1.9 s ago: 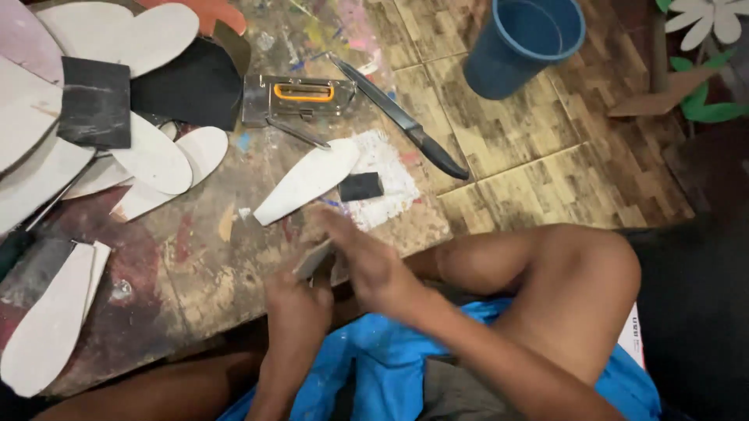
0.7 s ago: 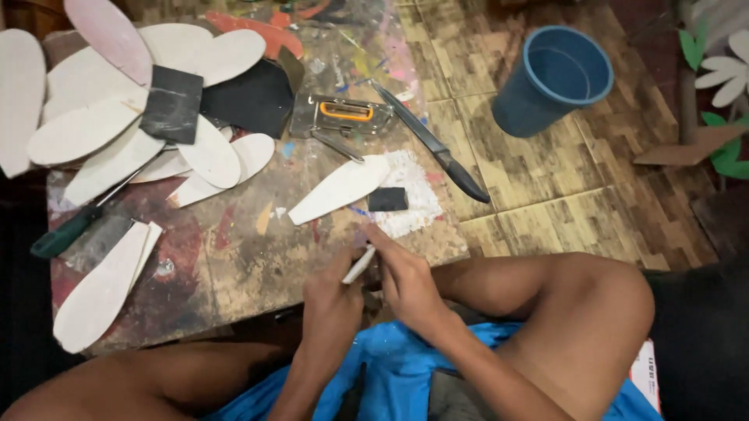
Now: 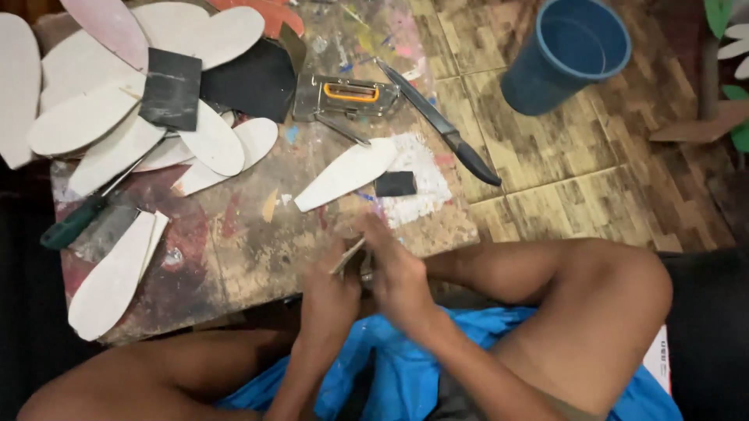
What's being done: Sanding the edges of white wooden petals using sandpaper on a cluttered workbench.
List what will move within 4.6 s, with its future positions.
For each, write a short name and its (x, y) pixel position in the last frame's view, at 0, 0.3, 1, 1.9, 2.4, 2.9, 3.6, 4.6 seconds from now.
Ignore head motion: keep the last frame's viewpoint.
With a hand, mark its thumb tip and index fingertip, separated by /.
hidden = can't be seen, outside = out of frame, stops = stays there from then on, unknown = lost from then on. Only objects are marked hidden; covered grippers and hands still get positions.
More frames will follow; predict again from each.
white wooden petal: (345, 258) (338, 277) (322, 266) (313, 275) (340, 269) (345, 267) (348, 272) (332, 278)
folded black sandpaper piece: (366, 264) (378, 263) (394, 253) (395, 237) (388, 241) stops
left hand: (361, 260)/(370, 246) (351, 279)/(362, 259) (286, 285)/(294, 276) (330, 272)/(339, 244) (340, 280)/(347, 256) (344, 277)/(345, 260) (346, 283)/(352, 253) (337, 283)/(352, 258)
right hand: (382, 255)/(366, 225) (386, 252)/(369, 231) (380, 248)/(374, 236) (380, 231)/(373, 231) (371, 233)/(367, 239) (367, 233)/(365, 241) (372, 230)/(374, 244) (370, 243)/(368, 251)

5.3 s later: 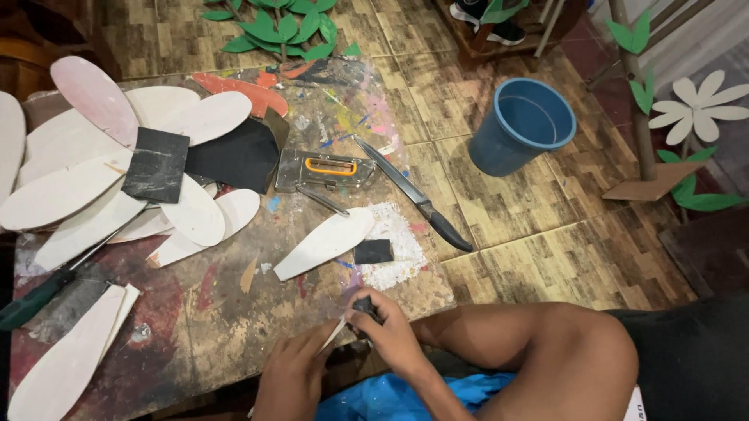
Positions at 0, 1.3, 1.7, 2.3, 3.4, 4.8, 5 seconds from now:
white wooden petal: (322, 349) (360, 360) (361, 354) (362, 361) (368, 361) (348, 256) (318, 275)
folded black sandpaper piece: (365, 309) (375, 312) (376, 321) (378, 336) hidden (367, 242) (354, 232)
left hand: (329, 352)/(337, 319) (366, 363)/(360, 329) (364, 361)/(366, 326) (360, 365)/(365, 343) (370, 362)/(379, 364) (339, 271)/(353, 280) (298, 265)/(330, 273)
right hand: (348, 310)/(349, 319) (365, 312)/(353, 312) (374, 304)/(357, 303) (359, 322)/(350, 344) (385, 315)/(387, 347) (374, 201)/(353, 243) (317, 221)/(310, 226)

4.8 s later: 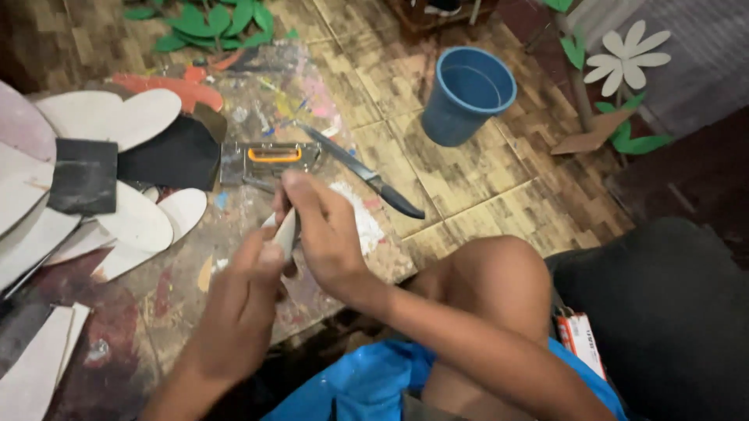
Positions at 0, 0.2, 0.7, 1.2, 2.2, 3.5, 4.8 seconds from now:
white wooden petal: (283, 240) (248, 260) (232, 263) (236, 297) (234, 237) (227, 324) hidden
folded black sandpaper piece: (294, 222) (267, 210) (238, 204) hidden hidden (217, 250) hidden
left hand: (272, 255)/(295, 263) (222, 253)/(263, 258) (210, 245)/(242, 243) (213, 264)/(254, 287) (217, 264)/(259, 268) (240, 332)/(212, 262) (203, 255)/(209, 244)
right hand: (292, 181)/(281, 225) (220, 203)/(225, 212) (199, 190)/(218, 214) (181, 236)/(238, 245) (241, 148)/(222, 208) (167, 227)/(182, 239) (181, 234)/(165, 237)

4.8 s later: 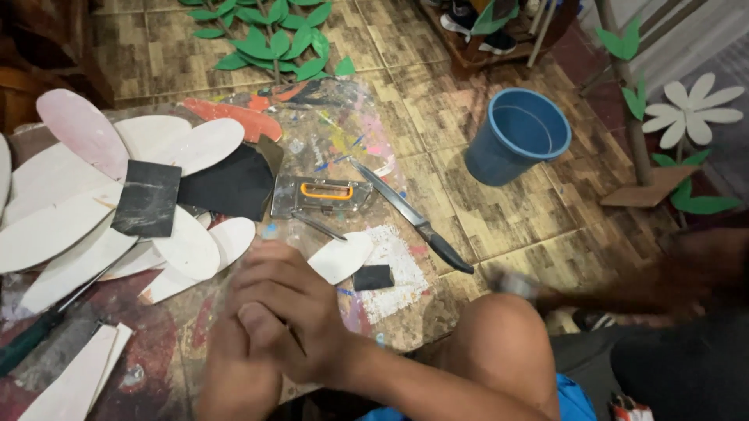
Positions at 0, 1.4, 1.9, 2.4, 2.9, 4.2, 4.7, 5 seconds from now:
white wooden petal: hidden (310, 300) (325, 298) (314, 292) (299, 284) (302, 330) (282, 362) (287, 373)
folded black sandpaper piece: hidden hidden hidden hidden (347, 238) (320, 241) hidden hidden
left hand: (257, 304)/(260, 286) (297, 321)/(308, 288) (322, 320)/(338, 308) (302, 300)/(316, 274) (289, 326)/(292, 262) (271, 290)/(296, 316) (279, 289)/(285, 341) (289, 304)/(296, 350)
right hand: (251, 303)/(232, 298) (299, 254)/(296, 292) (317, 257)/(293, 284) (301, 285)/(275, 302) (353, 207)/(344, 224) (328, 248)/(302, 213) (321, 275)/(283, 248) (322, 259)/(287, 247)

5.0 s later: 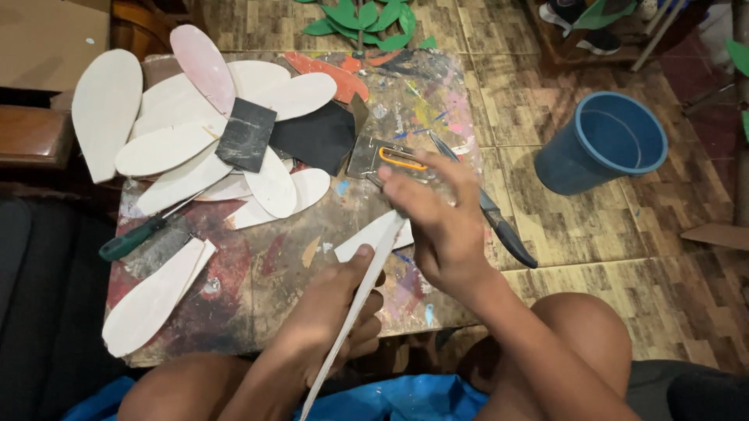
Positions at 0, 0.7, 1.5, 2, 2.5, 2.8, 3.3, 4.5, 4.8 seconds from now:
white wooden petal: (357, 304) (355, 296) (347, 282) (336, 305) (342, 284) (357, 290) (356, 304) (348, 299) (346, 297)
folded black sandpaper piece: hidden hidden hidden (395, 221) (392, 240) (371, 264) (376, 277) hidden hidden
left hand: (368, 245)/(369, 287) (355, 239)/(350, 277) (355, 222)/(361, 262) (347, 244)/(367, 285) (325, 318)/(337, 289) (330, 327)/(349, 299) (331, 342)/(344, 320) (330, 337)/(333, 323) (336, 332)/(330, 321)
right hand: (417, 206)/(393, 185) (419, 214)/(387, 184) (385, 276)/(369, 223) (398, 222)/(378, 222) (396, 244)/(380, 232) (390, 271)/(373, 250) (383, 279)/(366, 275) (375, 285)/(362, 267) (371, 282)/(356, 270)

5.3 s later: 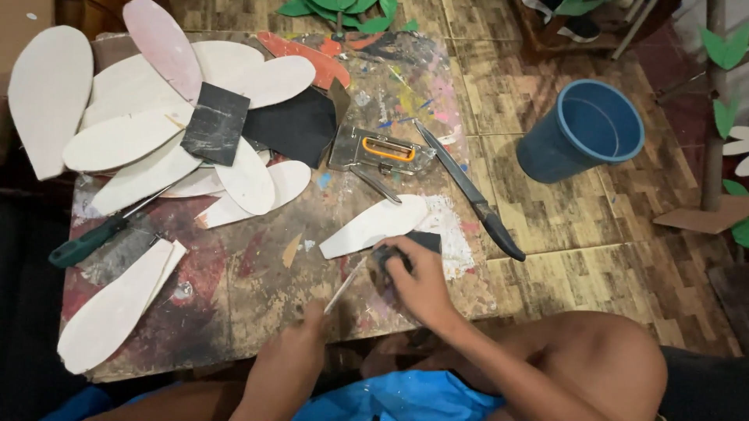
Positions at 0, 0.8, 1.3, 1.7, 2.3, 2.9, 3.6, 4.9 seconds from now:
white wooden petal: (337, 295) (333, 303) (338, 299) (342, 297) (339, 302) (337, 308) (339, 300) (332, 310)
folded black sandpaper piece: (390, 260) hidden hidden hidden (400, 263) (386, 271) (370, 280) hidden
left hand: (329, 329)/(321, 325) (333, 332)/(320, 315) (331, 328)/(323, 318) (325, 335)/(321, 315) (326, 330)/(316, 326) (337, 331)/(324, 339) (328, 331)/(324, 323) (323, 333)/(328, 306)
right hand: (391, 259)/(372, 254) (365, 280)/(365, 272) (383, 271)/(382, 284) (390, 273)/(400, 277) (396, 268)/(388, 240) (376, 271)/(360, 263) (358, 293)/(359, 263) (352, 282)/(350, 291)

